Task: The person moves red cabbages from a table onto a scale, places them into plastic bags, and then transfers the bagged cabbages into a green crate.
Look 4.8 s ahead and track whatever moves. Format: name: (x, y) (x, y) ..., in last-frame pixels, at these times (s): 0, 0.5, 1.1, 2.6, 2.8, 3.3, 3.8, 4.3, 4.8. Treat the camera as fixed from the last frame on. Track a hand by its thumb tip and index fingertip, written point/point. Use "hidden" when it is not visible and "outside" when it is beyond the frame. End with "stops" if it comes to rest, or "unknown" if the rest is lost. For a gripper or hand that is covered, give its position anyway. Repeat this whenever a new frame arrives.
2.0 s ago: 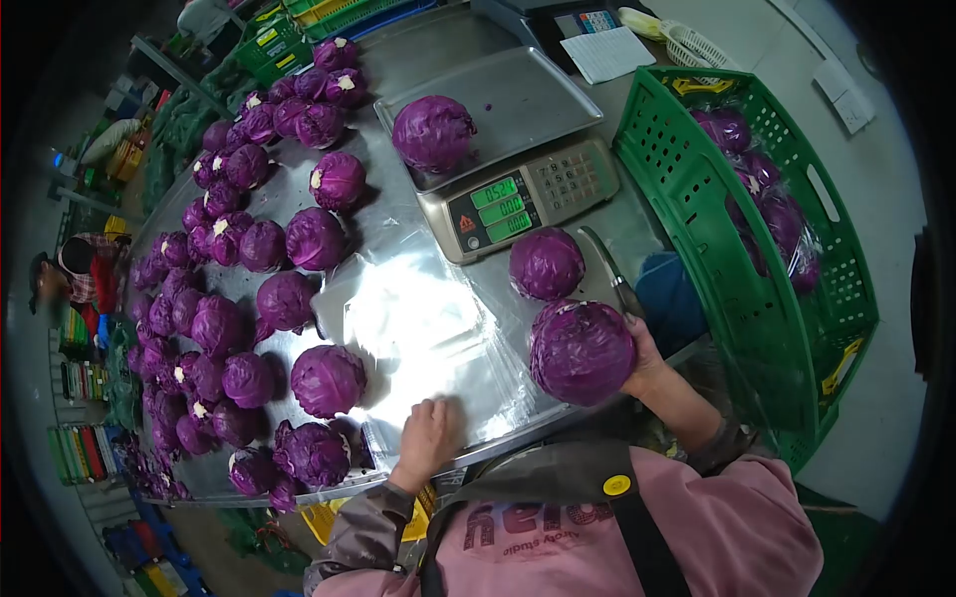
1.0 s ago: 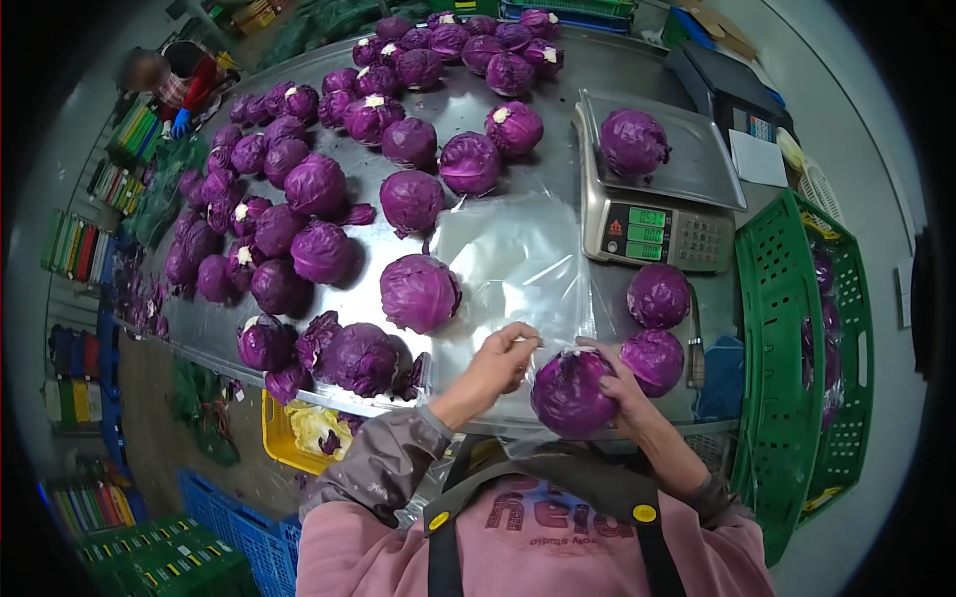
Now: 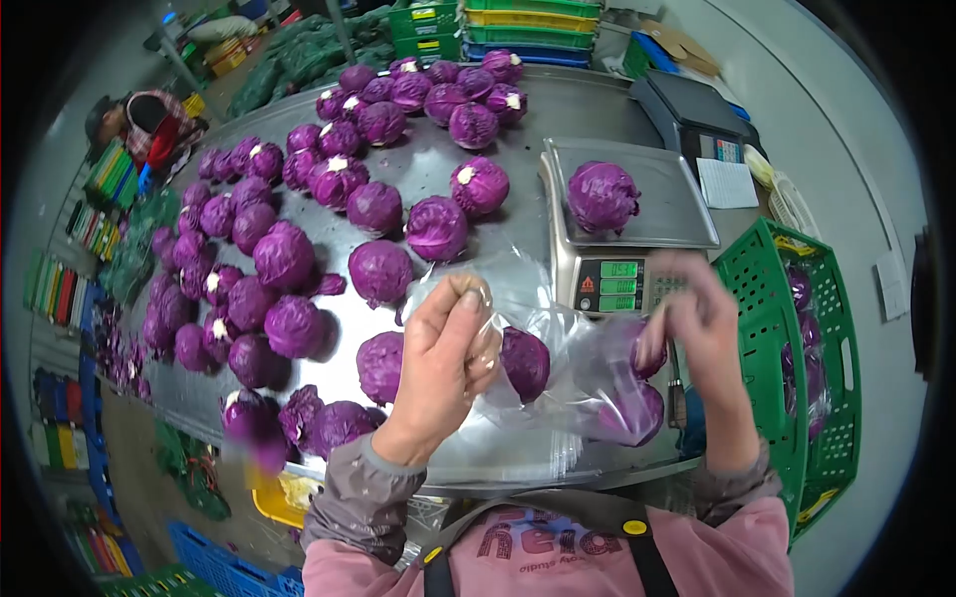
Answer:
red cabbage: (517, 364) (541, 341) (541, 368) (518, 383) (507, 412) (415, 556) (166, 504) (189, 426) (227, 382)
red cabbage: (602, 197) (620, 193) (689, 380) (678, 385) stops
red cabbage: (294, 325) (294, 325) (294, 325) (294, 325) (294, 325) (294, 325) (289, 329) (321, 295) (415, 221)
clear plastic bag: (550, 358) (528, 363) (530, 397) (528, 424) (536, 425) (513, 511) (209, 514) (232, 425) (266, 396)
left hand: (477, 290)/(490, 294) (481, 298)/(481, 296) (495, 340)/(492, 328) (478, 471)/(484, 466) (479, 467)/(478, 488) (405, 581)/(432, 589) (152, 539)/(186, 560) (176, 448)/(188, 465) (193, 408)/(213, 424)
right hand: (661, 307)/(651, 276) (622, 182)/(641, 172) (680, 388)/(711, 357) (610, 412)/(606, 391) (625, 390)/(618, 383) (659, 471)/(578, 445) (276, 370)/(279, 314) (287, 288)/(321, 270) (414, 200)/(423, 197)

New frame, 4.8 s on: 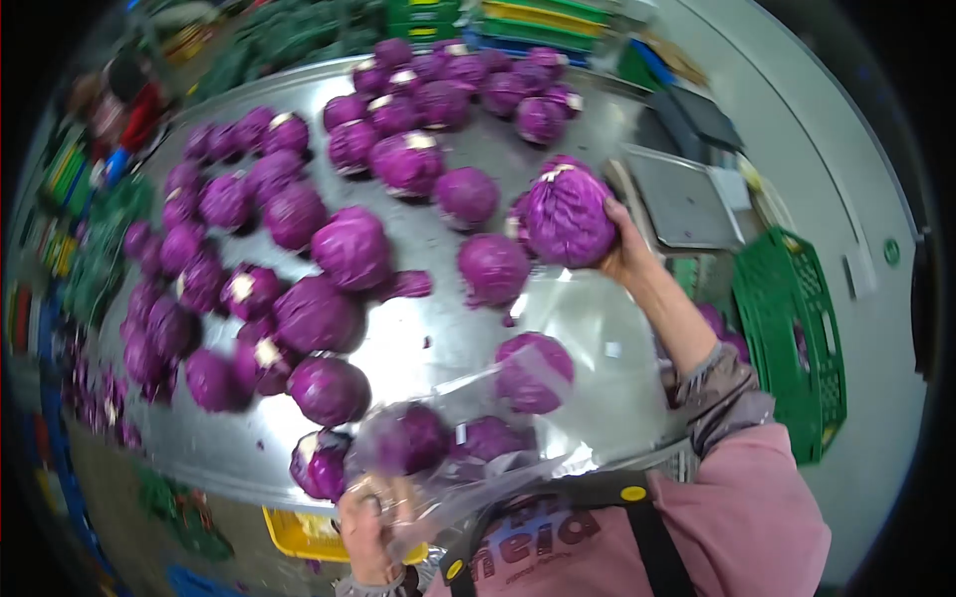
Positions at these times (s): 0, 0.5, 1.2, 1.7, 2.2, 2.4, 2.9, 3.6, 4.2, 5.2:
red cabbage: (406, 440) (480, 415) (530, 407) (485, 405) (486, 409) (490, 409) (457, 394) (379, 383) (365, 412) (379, 431)
red cabbage: (568, 216) (700, 214) (703, 210) (698, 209) (697, 240) (654, 264) (598, 231) (604, 232) stops
clear plastic bag: (463, 440) (451, 392) (514, 381) (468, 374) (464, 382) (471, 387) (480, 381) (425, 379) (419, 402) (415, 433)
left hand: (366, 501)/(385, 509) (363, 459)/(377, 447) (463, 451)/(448, 434) (373, 430)/(392, 428) (379, 445)/(397, 439) (395, 440)/(413, 435) (412, 468)/(423, 470) (421, 486)/(415, 482) (436, 504)/(429, 495) (440, 475)/(440, 470)
right hand: (606, 199)/(579, 194) (706, 199)/(718, 205) (732, 192)/(738, 193) (706, 192)/(714, 186) (724, 228)/(706, 217) (684, 250)/(665, 235) (597, 215)/(618, 184) (427, 188)/(423, 145) (439, 206)/(433, 165) (414, 174)/(409, 142)

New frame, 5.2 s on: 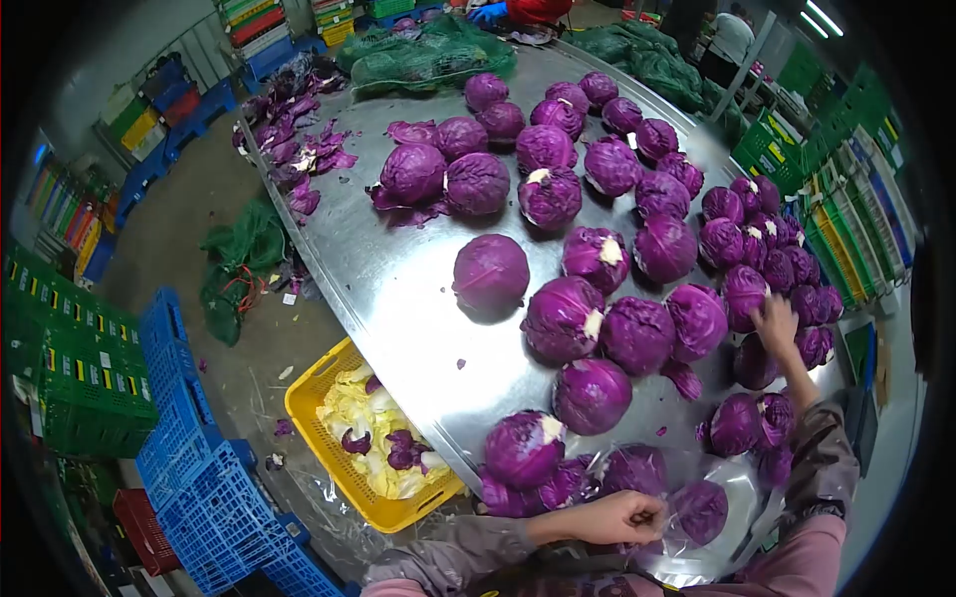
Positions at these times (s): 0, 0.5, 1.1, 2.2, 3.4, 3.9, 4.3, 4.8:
red cabbage: (633, 475) hidden hidden (692, 540) hidden (715, 455) (704, 456) (710, 469)
red cabbage: (500, 122) (467, 136) (511, 107) (696, 538) (721, 410) (674, 485) (666, 490) (684, 513)
clear plastic bag: (665, 500) (679, 484) (672, 482) (690, 571) (734, 436) (691, 491) (672, 503) (678, 529)
left hand: (653, 543)/(649, 538) (637, 498)/(640, 499) (628, 501)/(634, 499) (701, 581)/(684, 596) (799, 450)/(784, 474) (669, 552)/(658, 567) (626, 557)/(614, 566) (630, 583)/(626, 574)
right hand: (753, 317)/(766, 293) (463, 146)/(466, 104) (508, 92)/(502, 96) (750, 568)/(731, 522) (766, 429)/(736, 418) (714, 491)/(699, 470) (700, 500)/(689, 477) (675, 539)/(722, 488)

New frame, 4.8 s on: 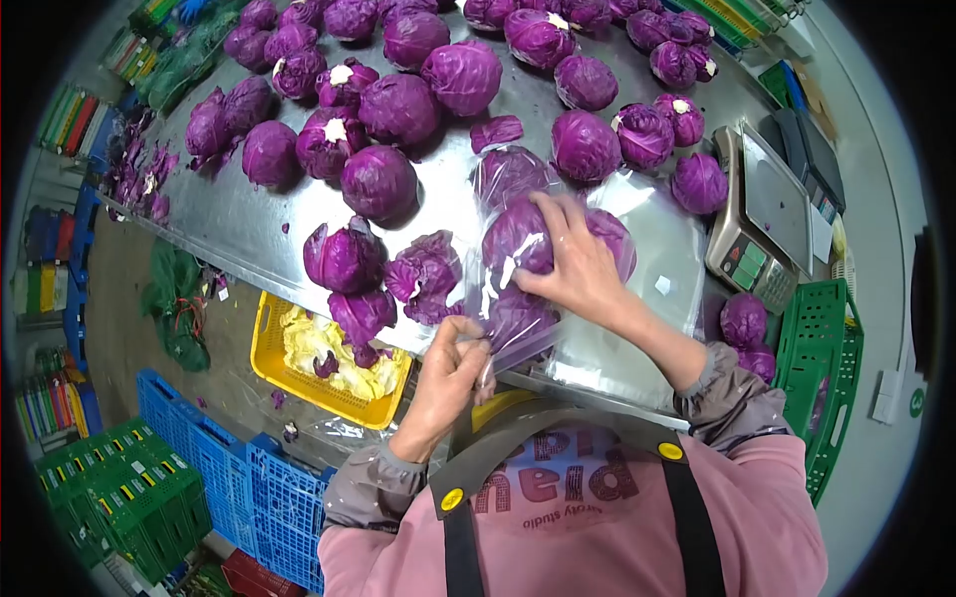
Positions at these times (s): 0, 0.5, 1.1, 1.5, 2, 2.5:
red cabbage: (511, 179) (496, 167) (506, 164) (506, 164) (506, 181) (514, 255)
red cabbage: (523, 243) (499, 232) (505, 232) (505, 232) (455, 184) (454, 273)
clear plastic bag: (515, 261) (507, 251) (512, 249) (505, 243) (466, 156) (474, 264)
left hand: (484, 345)/(477, 336) (472, 321)/(471, 305) (464, 318)/(448, 272) (445, 298)/(448, 249) (333, 110)/(389, 115) (372, 218)/(405, 247)
right hand: (520, 275)/(539, 193) (521, 281)/(516, 238) (616, 407)/(614, 398) (628, 279)/(600, 248) (566, 114)/(565, 127) (539, 146)/(537, 171)

